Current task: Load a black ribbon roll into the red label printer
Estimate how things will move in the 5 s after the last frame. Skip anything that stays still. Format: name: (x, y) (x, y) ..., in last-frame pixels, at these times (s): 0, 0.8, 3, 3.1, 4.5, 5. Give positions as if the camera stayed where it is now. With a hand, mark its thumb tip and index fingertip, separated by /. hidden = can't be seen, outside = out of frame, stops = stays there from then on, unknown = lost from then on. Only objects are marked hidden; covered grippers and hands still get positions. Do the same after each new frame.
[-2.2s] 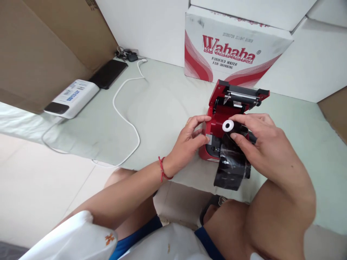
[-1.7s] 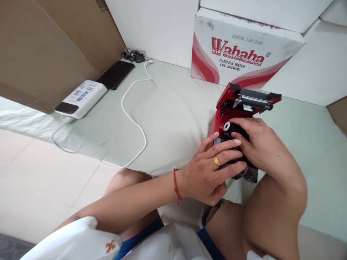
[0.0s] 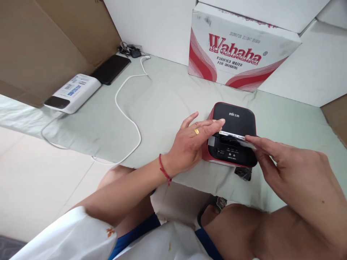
black ribbon roll: (234, 141) (234, 141) (246, 154) (247, 155) (266, 127) (315, 144)
left hand: (197, 136)/(227, 122) (212, 134)/(219, 112) unknown

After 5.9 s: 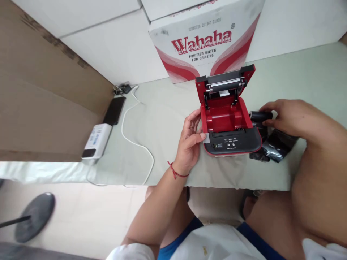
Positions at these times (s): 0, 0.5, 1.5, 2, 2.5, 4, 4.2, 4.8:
red label printer with black lid: (228, 123) (224, 122) (225, 115) (228, 120) (227, 122) (224, 125) (225, 124) (228, 122)
black ribbon roll: (261, 121) (284, 152) (207, 145) (220, 147) (224, 152) (230, 130) (228, 135) (250, 121)
left hand: (205, 134)/(201, 112) (208, 134)/(202, 111) (231, 164)/(242, 154) (231, 160)/(247, 151) (224, 157)/(235, 147) (204, 137)/(190, 106) (205, 138)/(185, 106) (205, 137)/(202, 115)
right hand: (262, 122)/(259, 113) (336, 153)/(319, 135) (230, 118)/(223, 113) (242, 91)/(251, 56) (257, 112)/(242, 102) (241, 128)/(225, 120) (241, 129)/(229, 135) unknown

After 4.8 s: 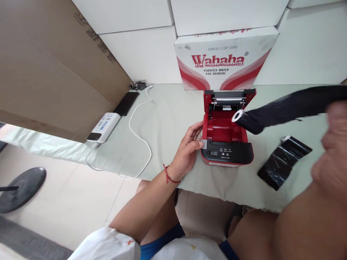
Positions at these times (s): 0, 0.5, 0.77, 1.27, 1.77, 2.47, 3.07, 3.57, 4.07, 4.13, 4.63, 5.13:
red label printer with black lid: (227, 134) (226, 134) (224, 134) (225, 133) (224, 134) (222, 127) (222, 127) (224, 129) (225, 131) (225, 131) (225, 134) (226, 135)
black ribbon roll: (285, 160) (285, 160) (285, 160) (289, 152) (272, 145) (222, 140) (222, 146) (230, 157) (232, 164) (231, 164) (233, 156) (233, 156)
black ribbon roll: (247, 137) (263, 132) (252, 164) stops
left hand: (203, 144)/(204, 124) (202, 141)/(203, 124) (202, 141)/(203, 124) (202, 140)/(203, 126) (203, 141)/(203, 127) (204, 142)/(204, 129) (208, 177)/(223, 154) (216, 169)/(235, 161) (213, 170)/(231, 165) (211, 168)/(229, 161) (192, 144)/(205, 123) (195, 142)/(208, 127)

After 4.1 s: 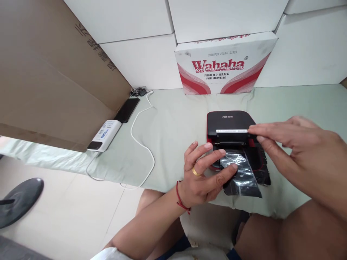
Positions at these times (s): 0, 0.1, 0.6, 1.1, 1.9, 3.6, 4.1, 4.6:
red label printer with black lid: (231, 136) (231, 136) (231, 139) (231, 140) (230, 141) (233, 142) (232, 143) (230, 139)
black ribbon roll: (240, 170) (240, 170) (241, 161) (241, 161) (241, 165) (279, 172) stops
black ribbon roll: (264, 170) (264, 170) (264, 170) (264, 170) (264, 170) (264, 170) (257, 158) (249, 145)
left hand: (221, 177)/(241, 172) (218, 176)/(239, 168) (197, 150)/(211, 129) (200, 148)/(213, 132) (213, 156)/(211, 113) (210, 153)/(210, 121) (208, 153)/(210, 121) (210, 151)/(210, 124)
right hand: (261, 137)/(246, 132) (261, 144)/(245, 138) (265, 153)/(246, 146) (262, 147)/(244, 144) (252, 159)/(234, 150) (272, 131)/(267, 133) unknown

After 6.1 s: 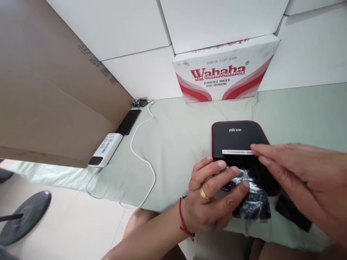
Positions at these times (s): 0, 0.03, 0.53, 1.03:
black ribbon roll: (250, 196) (251, 195) (245, 176) (245, 176)
left hand: (231, 202)/(248, 186) (229, 200)/(247, 184) (207, 162)/(224, 142) (215, 169)/(208, 129)
right hand: (271, 160)/(256, 148) (274, 164)/(256, 155) (281, 189)/(250, 168) (263, 184)/(244, 157)

